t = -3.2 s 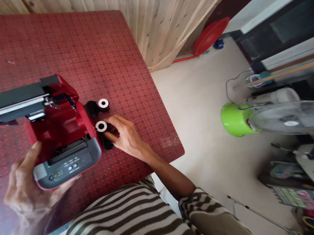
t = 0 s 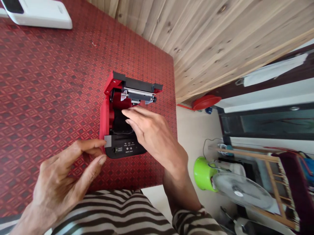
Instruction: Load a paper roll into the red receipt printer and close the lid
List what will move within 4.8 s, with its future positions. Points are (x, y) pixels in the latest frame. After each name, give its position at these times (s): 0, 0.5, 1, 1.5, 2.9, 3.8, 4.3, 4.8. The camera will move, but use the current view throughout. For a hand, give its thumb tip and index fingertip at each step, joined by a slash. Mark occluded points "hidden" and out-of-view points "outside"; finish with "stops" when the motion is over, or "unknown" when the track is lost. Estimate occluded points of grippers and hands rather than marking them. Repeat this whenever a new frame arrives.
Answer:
red and black receipt printer: (126, 117) (126, 117) (126, 117) (131, 125) (133, 128) (136, 125) (134, 121) (131, 117)
black paper roll with white ends: (121, 118) (127, 121) (128, 121) (132, 127) hidden hidden (136, 119) (119, 117)
left hand: (103, 156)/(102, 147) (107, 139)/(104, 131) (114, 128)/(110, 107) (128, 91)/(127, 95) (102, 135)/(94, 107) (110, 136)/(108, 113) unknown
right hand: (126, 120)/(119, 119) (129, 135)/(125, 137) (131, 132)/(127, 136) (138, 138)/(130, 137) (153, 141)/(155, 134) (156, 141)/(155, 132) (166, 135)/(166, 128) (124, 116)/(118, 116)

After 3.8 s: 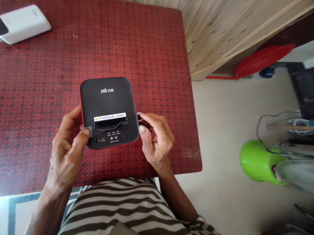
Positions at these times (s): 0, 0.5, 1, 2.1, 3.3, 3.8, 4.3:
red and black receipt printer: (109, 112) (105, 108) (100, 104) (100, 102) (106, 105) (106, 104) (102, 105)
black paper roll with white ends: hidden (106, 106) (102, 108) (100, 110) (137, 94) stops
black paper roll with white ends: (140, 119) (140, 119) (140, 119) (140, 119) (140, 119) (156, 119) (137, 123)
right hand: (143, 127)/(138, 117) (150, 119)/(144, 110) (105, 106)/(102, 106) (107, 108)/(99, 105) (145, 114)/(143, 108) (166, 136)/(148, 117) (122, 133)/(130, 119)

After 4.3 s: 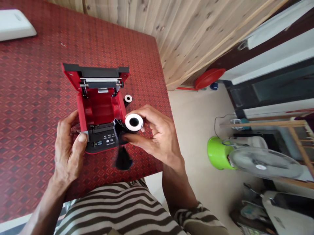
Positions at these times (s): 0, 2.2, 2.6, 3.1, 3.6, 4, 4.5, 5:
black paper roll with white ends: (133, 124) (103, 137) (107, 136) (107, 137) (126, 111) (102, 114) (101, 115) (95, 111)
left hand: (85, 134)/(79, 111) (99, 146)/(89, 130) (102, 148)/(95, 122) (88, 144)/(95, 126) (54, 118)/(52, 104) (73, 118)/(74, 110) (75, 117)/(77, 112) (78, 118)/(79, 113)
right hand: (121, 133)/(128, 121) (125, 144)/(104, 125) (111, 148)/(105, 129) (123, 140)/(102, 118) (123, 125)/(119, 106) (105, 115)/(101, 114) (103, 109)/(101, 113) (98, 130)/(89, 119)

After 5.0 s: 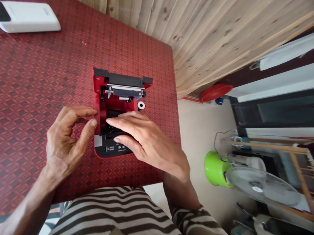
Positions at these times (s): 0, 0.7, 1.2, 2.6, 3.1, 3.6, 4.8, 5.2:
red and black receipt printer: (118, 113) (118, 113) (118, 113) (118, 113) (119, 122) (120, 121) (117, 115) (118, 114)
black paper roll with white ends: (113, 116) (121, 119) (123, 118) hidden hidden hidden (110, 116) (113, 115)
left hand: (94, 120)/(95, 114) (118, 143)/(123, 133) unknown
right hand: (114, 136)/(106, 123) (127, 139)/(124, 139) (134, 143)/(127, 143) (135, 145)/(128, 142) (134, 149)/(132, 144) (133, 148)/(133, 142) (113, 112)/(110, 115) (116, 116)/(109, 116)

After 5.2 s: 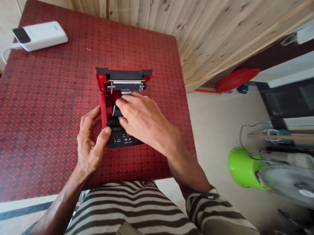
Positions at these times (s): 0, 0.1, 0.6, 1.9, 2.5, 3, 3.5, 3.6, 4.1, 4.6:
black paper roll with white ends: (147, 101) (147, 101) (147, 101) (172, 101) (137, 112) (121, 111) (120, 111) (119, 111) (122, 111) (122, 111)
black paper roll with white ends: (118, 111) (121, 112) (175, 125) (155, 125) stops
left hand: (110, 127)/(101, 107) (110, 127)/(101, 106) (111, 126)/(103, 105) (112, 123)/(105, 102) (109, 128)/(103, 108) (110, 130)/(103, 108) (110, 130)/(103, 108) (110, 130)/(103, 107) (109, 129)/(104, 107) (111, 129)/(101, 106)
right hand: (121, 111)/(115, 112) (123, 113)/(119, 112) (162, 131)/(166, 120) (171, 107)/(160, 91) (137, 118)/(132, 106) (127, 114)/(121, 113) (125, 108)/(118, 111) (124, 108)/(117, 109) (117, 131)/(117, 130) (125, 117)/(121, 120)

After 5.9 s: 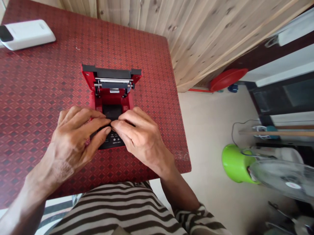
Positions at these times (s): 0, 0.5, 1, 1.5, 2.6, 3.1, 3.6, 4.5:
red and black receipt printer: (111, 106) (111, 106) (114, 114) (113, 115) (114, 116) (113, 116) (112, 108) (112, 107)
left hand: (108, 129)/(111, 124) (86, 83)/(86, 62) (100, 127)/(109, 113) (101, 136)/(113, 120) (94, 128)/(92, 116) (96, 128)/(96, 113) (95, 129)/(93, 110) (98, 131)/(94, 107)
right hand: (118, 125)/(112, 129) (119, 132)/(115, 130) (117, 136)/(113, 133) (119, 134)/(114, 132) (143, 131)/(139, 128) (146, 130)/(142, 127) (144, 130)/(139, 125) (111, 110)/(105, 113)

